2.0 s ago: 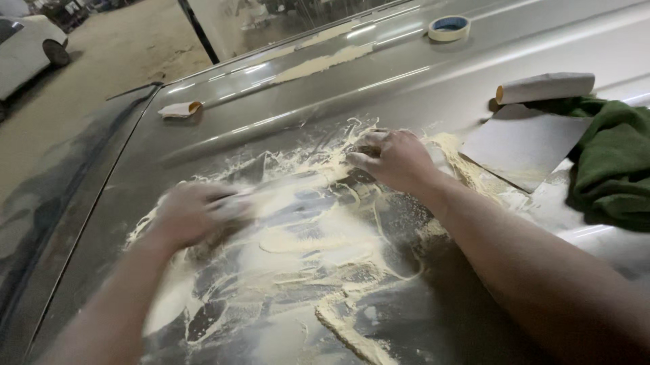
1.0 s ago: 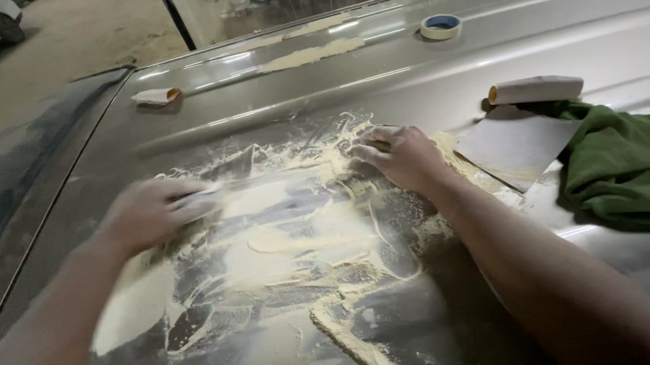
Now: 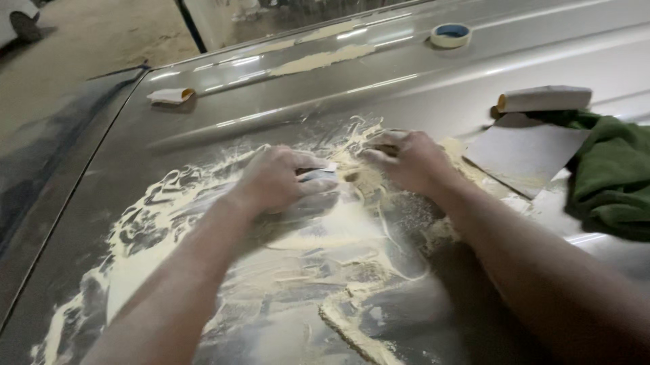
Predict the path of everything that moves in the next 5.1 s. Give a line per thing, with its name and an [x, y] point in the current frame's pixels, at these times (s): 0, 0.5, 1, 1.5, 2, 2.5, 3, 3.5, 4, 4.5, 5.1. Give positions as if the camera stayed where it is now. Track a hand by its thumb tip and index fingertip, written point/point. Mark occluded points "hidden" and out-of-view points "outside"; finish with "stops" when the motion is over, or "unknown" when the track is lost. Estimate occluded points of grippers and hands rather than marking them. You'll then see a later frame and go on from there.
dark sanding block wrapped in white sandpaper: [309, 176] [326, 179] [285, 186] [156, 227] [153, 237] [125, 243] [125, 233] [114, 243] [165, 224] [255, 181] [230, 194]
left hand: [325, 186]/[320, 178] [348, 189]/[336, 179] [304, 196]/[288, 190] [167, 222]/[159, 209] [127, 223]/[136, 216] [100, 234]/[109, 221] [84, 220]/[101, 209] [77, 230]/[91, 219] [170, 228]/[167, 212] [269, 188]/[254, 172] [246, 196]/[226, 182]
right hand: [364, 158]/[371, 150] [355, 158]/[364, 147] [356, 158]/[364, 146] [359, 166]/[371, 138] [265, 243]/[274, 200] [260, 245]/[278, 227] [254, 244]/[270, 216] [239, 249]/[254, 236] [335, 210]/[352, 176] [330, 198]/[339, 178] [321, 203]/[328, 189]

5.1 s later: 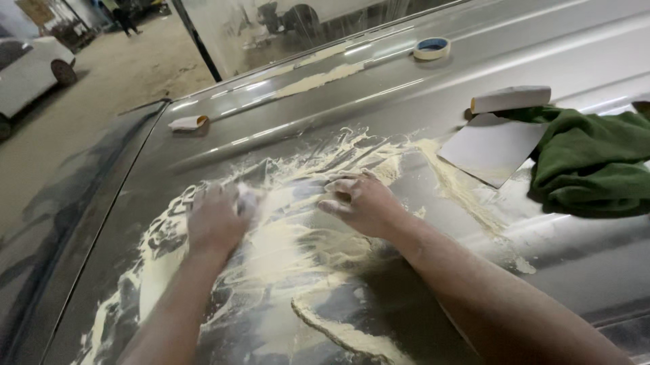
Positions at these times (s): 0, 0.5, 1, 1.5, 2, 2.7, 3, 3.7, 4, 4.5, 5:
dark sanding block wrapped in white sandpaper: [241, 204] [241, 224] [223, 207] [235, 199] [264, 204] [277, 181] [277, 188] [259, 215] [242, 214] [239, 224] [232, 215]
left hand: [254, 204]/[237, 194] [255, 226]/[234, 223] [238, 208]/[222, 202] [244, 200]/[234, 198] [276, 205]/[262, 201] [291, 185]/[276, 183] [292, 189]/[275, 186] [266, 216]/[251, 214] [256, 216]/[241, 205] [250, 230]/[235, 219] [246, 225]/[229, 216]

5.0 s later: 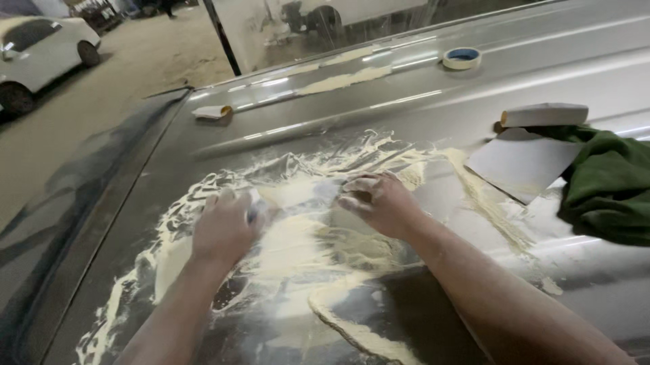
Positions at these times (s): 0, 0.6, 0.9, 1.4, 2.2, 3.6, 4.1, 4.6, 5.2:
dark sanding block wrapped in white sandpaper: [249, 206] [201, 214] [206, 215] [194, 220] [214, 214] [286, 193] [272, 201] [275, 199] [282, 198]
left hand: [261, 218]/[245, 207] [193, 195]/[199, 205] [191, 198]/[198, 201] [176, 199]/[186, 206] [199, 190]/[207, 200] [299, 212]/[285, 187] [255, 227]/[242, 210] [273, 224]/[257, 189] [278, 228]/[265, 172]
right hand: [341, 202]/[345, 195] [327, 232]/[336, 211] [261, 257]/[284, 227] [286, 235]/[299, 203] [237, 260]/[241, 209] [332, 204]/[349, 186] [318, 228]/[322, 203] [314, 201]/[308, 206] [298, 228]/[284, 156]

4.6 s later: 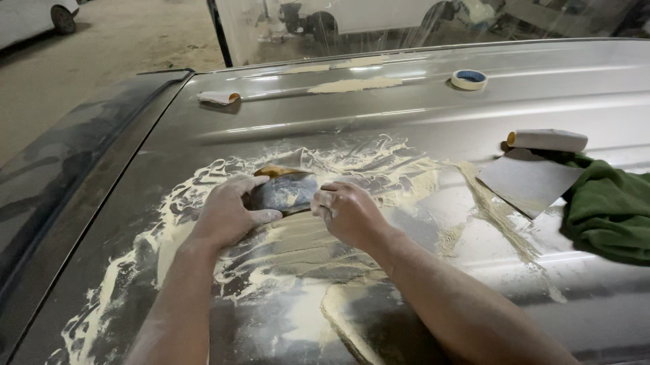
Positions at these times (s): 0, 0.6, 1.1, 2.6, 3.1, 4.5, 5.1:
dark sanding block wrapped in white sandpaper: [282, 193] [291, 193] [298, 196] [304, 197] [296, 165] [303, 166] [318, 164]
left hand: [280, 218]/[265, 181] [285, 223]/[275, 164] [285, 219]/[282, 185] [278, 209]/[290, 187] [283, 179]/[288, 144] [285, 176]/[293, 151] [293, 172]/[303, 148]
right hand: [321, 199]/[314, 204] [304, 224]/[297, 150] [316, 218]/[306, 170] [321, 210]/[309, 170] [308, 183]/[299, 144] [314, 183]/[307, 143] [329, 181]/[325, 143]

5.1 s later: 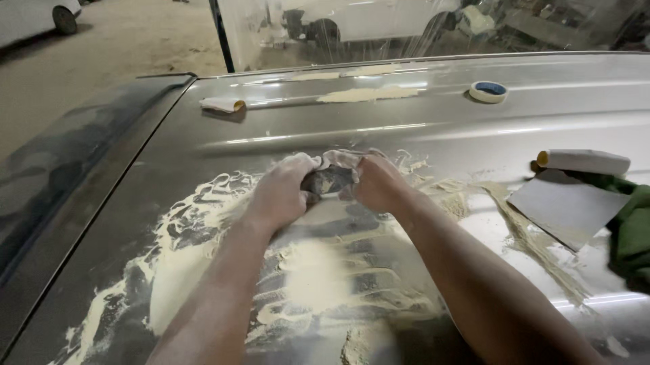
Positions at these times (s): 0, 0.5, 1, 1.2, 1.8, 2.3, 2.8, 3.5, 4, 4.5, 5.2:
dark sanding block wrapped in white sandpaper: [329, 179] [329, 189] [312, 183] [307, 188] [293, 194] [287, 187] [297, 194] [312, 190] [324, 182] [315, 189] [296, 191]
left hand: [302, 188]/[314, 163] [311, 205]/[317, 184] [291, 193]/[301, 169] [283, 200]/[297, 178] [280, 214]/[281, 186] [270, 194]/[282, 164] [282, 213]/[285, 185] [288, 210]/[299, 187] [301, 190]/[311, 169] [301, 208]/[307, 182] [273, 204]/[275, 183]
right hand: [340, 198]/[336, 157] [342, 207]/[331, 162] [326, 199]/[317, 156] [322, 205]/[327, 181] [312, 211]/[327, 190] [308, 207]/[326, 191] [310, 209]/[313, 174] [325, 210]/[318, 165] [337, 200]/[331, 150] [330, 209]/[324, 166] [311, 208]/[324, 185]

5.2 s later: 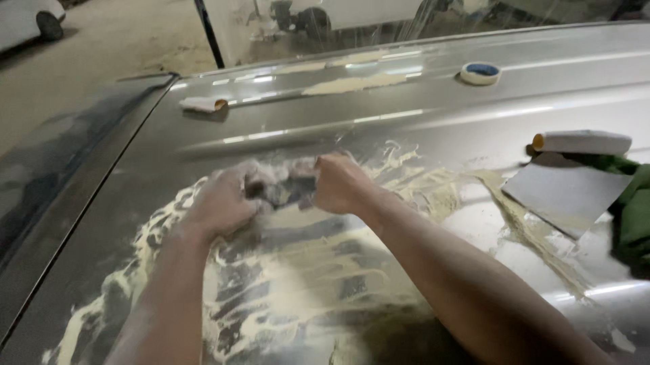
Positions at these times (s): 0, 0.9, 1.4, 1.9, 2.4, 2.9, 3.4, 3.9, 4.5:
dark sanding block wrapped in white sandpaper: [283, 190] [355, 125] [351, 130] [348, 128] [347, 130] [349, 132] [294, 202] [350, 154] [354, 152]
left hand: [260, 204]/[261, 183] [317, 233]/[285, 194] [386, 239]/[350, 189] [291, 229]/[250, 200] [408, 243]/[359, 192] [302, 252]/[271, 209] [284, 244]/[246, 205] [347, 234]/[306, 188] [325, 232]/[287, 214]
right hand: [300, 207]/[313, 182] [368, 123]/[368, 122] [361, 125]/[362, 122] [361, 125]/[361, 123] [360, 123]/[361, 122] [364, 130]/[365, 129] [310, 215]/[304, 172] [339, 178]/[338, 140] [350, 169]/[352, 135]

